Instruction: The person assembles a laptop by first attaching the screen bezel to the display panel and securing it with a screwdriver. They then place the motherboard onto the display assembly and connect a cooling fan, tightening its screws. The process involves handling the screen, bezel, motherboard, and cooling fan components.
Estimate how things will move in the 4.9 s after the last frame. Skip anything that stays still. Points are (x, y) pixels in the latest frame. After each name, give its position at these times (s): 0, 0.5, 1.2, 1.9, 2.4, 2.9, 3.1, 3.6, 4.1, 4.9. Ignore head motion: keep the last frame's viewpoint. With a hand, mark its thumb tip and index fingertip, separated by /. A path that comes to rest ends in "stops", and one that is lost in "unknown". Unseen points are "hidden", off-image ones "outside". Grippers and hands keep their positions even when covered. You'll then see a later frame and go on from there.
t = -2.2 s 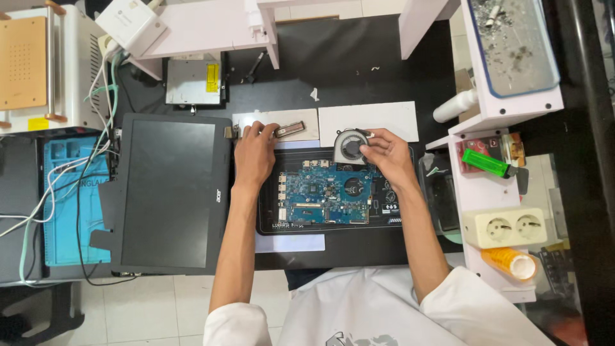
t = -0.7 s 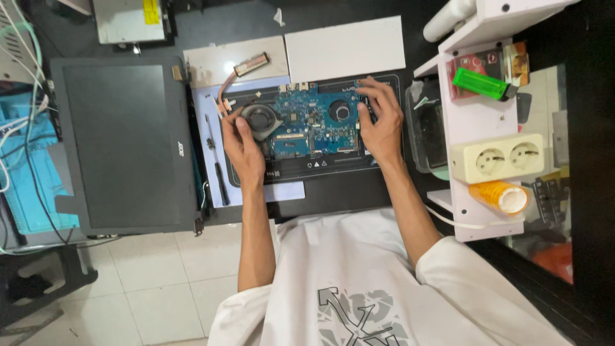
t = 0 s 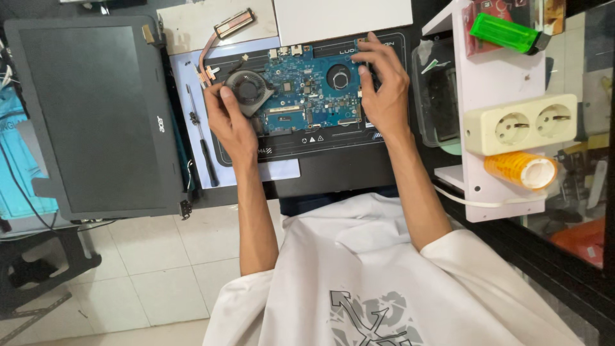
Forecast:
laptop cooling fan: (248, 90) (251, 87) (249, 95) (236, 88) (234, 90) (237, 83) (236, 81) (236, 76) (240, 87) (201, 125)
left hand: (224, 87)/(232, 86) (228, 82)/(236, 78) (223, 93)/(232, 88) (208, 92)/(220, 88) (209, 93)/(220, 94) (212, 83)/(221, 84) (214, 84)/(220, 82) (214, 86)/(217, 83) (213, 92)/(225, 96) (180, 127)/(203, 115)
right hand: (364, 68)/(354, 60) (364, 66)/(352, 54) (361, 72)/(353, 63) (361, 70)/(350, 63) (373, 74)/(375, 52) (369, 78)/(379, 46) (375, 76)/(379, 46) (372, 77)/(373, 56) (364, 82)/(374, 57) (366, 105)/(377, 132)

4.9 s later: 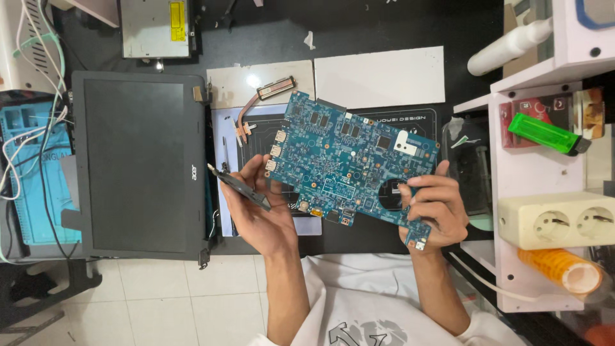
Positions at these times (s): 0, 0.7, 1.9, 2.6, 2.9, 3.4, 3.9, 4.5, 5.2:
laptop cooling fan: (240, 186) (282, 156) (262, 186) (379, 143) (376, 140) (373, 139) (375, 138) (376, 138) (374, 130)
blue laptop motherboard: (350, 165) (347, 154) (340, 151) stops
left hand: (221, 188)/(244, 177) (257, 152)/(267, 152) (247, 192)/(244, 183) (367, 165)/(371, 149) (361, 164)/(367, 149) (356, 163)/(364, 149) (359, 163)/(365, 150) (360, 163)/(367, 149) (379, 164)/(392, 153)
right hand: (402, 183)/(411, 210) (385, 149)/(413, 121) (412, 139)/(413, 131) (423, 140)/(409, 131) (445, 140)/(419, 132) (418, 158)/(416, 145) (399, 164)/(397, 155) (399, 163)/(404, 150) (405, 163)/(407, 154)

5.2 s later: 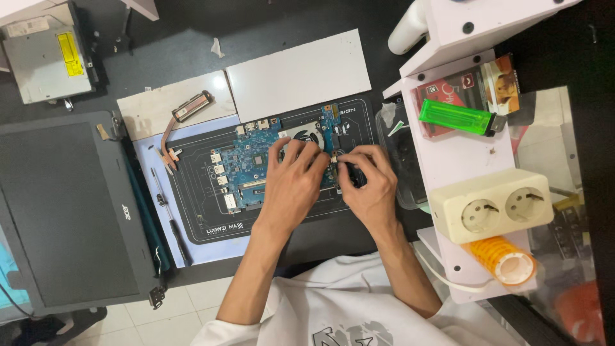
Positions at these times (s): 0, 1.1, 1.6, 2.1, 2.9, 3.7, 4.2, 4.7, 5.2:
laptop cooling fan: (304, 137) (307, 136) (308, 142) (309, 148) (308, 148) (307, 154) (306, 153) (306, 152) (303, 149)
black-handled screwdriver: (170, 218) (170, 218) (170, 218) (170, 218) (170, 218) (170, 218) (166, 222) (154, 209) (217, 214)
left hand: (316, 172)/(326, 159) (324, 164)/(331, 156) (312, 163)/(293, 128) (307, 171)/(299, 126) (271, 184)/(296, 143) (247, 200)/(237, 182) (170, 241)/(167, 243) (150, 228)/(149, 225) (201, 234)/(198, 227)
right hand: (344, 165)/(343, 157) (343, 168)/(344, 162) (341, 165)/(343, 160) (339, 166)/(334, 147) (337, 167)/(326, 147) (302, 162)/(297, 142) (302, 162)/(298, 140) (303, 161)/(298, 140) (301, 172)/(302, 149)

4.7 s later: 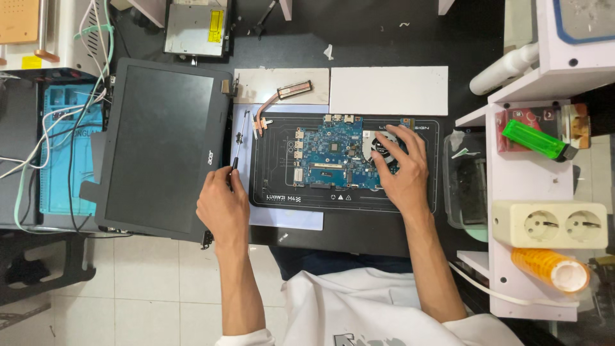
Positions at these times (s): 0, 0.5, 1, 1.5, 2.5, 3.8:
black-handled screwdriver: (235, 159) (295, 174) (322, 175) (331, 147) (382, 122) hidden
left hand: (232, 171)/(229, 170) (282, 182)/(283, 175) (309, 180)/(311, 172) (304, 153)/(321, 138) (360, 127)/(364, 122) (403, 125)/(403, 125)
right hand: (374, 155)/(377, 135) (376, 159)/(386, 138) (376, 158)/(378, 151) (381, 156)/(382, 151) (393, 146)/(416, 126) (389, 151)/(403, 139)

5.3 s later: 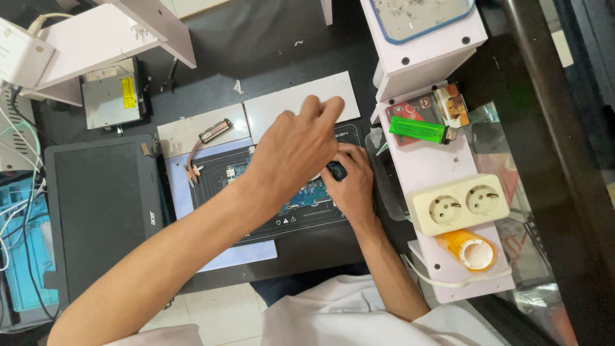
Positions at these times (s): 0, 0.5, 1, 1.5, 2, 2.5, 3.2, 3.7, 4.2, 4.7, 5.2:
black-handled screwdriver: hidden (295, 144) (293, 172) (291, 172) (287, 173) (287, 176) hidden hidden (260, 177) (254, 177) (234, 129)
left hand: (306, 144)/(303, 144) (272, 150)/(273, 142) (264, 166)/(267, 158) (260, 171)/(266, 158) (259, 176)/(266, 164) (257, 180)/(260, 172) (273, 186)/(272, 181) (279, 187)/(278, 184) (245, 177)/(235, 176) (231, 177)/(229, 177) (204, 128)/(206, 136)
right hand: (322, 166)/(329, 155) (322, 162)/(328, 147) (316, 169)/(319, 163) (315, 170)/(321, 164) (311, 174)/(315, 165) (310, 178)/(308, 168) (310, 178)/(309, 168) (313, 177)/(311, 167) (305, 187)/(305, 172) (309, 164)/(313, 159) (274, 127)/(260, 108)

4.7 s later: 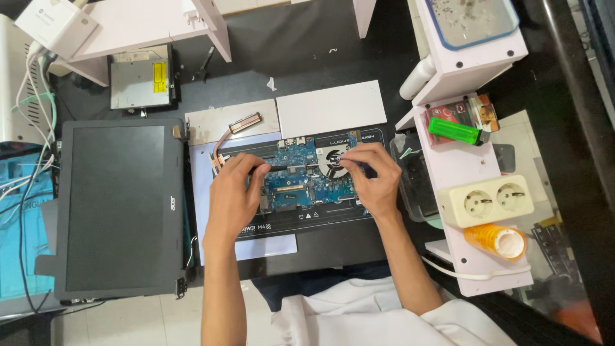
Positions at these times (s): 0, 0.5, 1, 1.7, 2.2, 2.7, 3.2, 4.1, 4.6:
black-handled screwdriver: (287, 167) (286, 115) (277, 102) (280, 107) (283, 106) (281, 102) (278, 107) (262, 115) (225, 118)
left hand: (266, 165)/(262, 165) (259, 110)/(255, 120) (252, 103)/(245, 97) (255, 103)/(246, 108) (261, 108)/(251, 108) (260, 107)/(249, 107) (258, 109)/(246, 110) (241, 118)/(231, 115) (199, 122)/(188, 123)
right hand: (340, 160)/(346, 155) (321, 118)/(315, 97) (330, 108)/(327, 89) (314, 114)/(319, 91) (316, 109)/(318, 95) (313, 99)/(315, 92) (311, 101)/(312, 93) (288, 112)/(289, 105) (311, 92)/(318, 90)

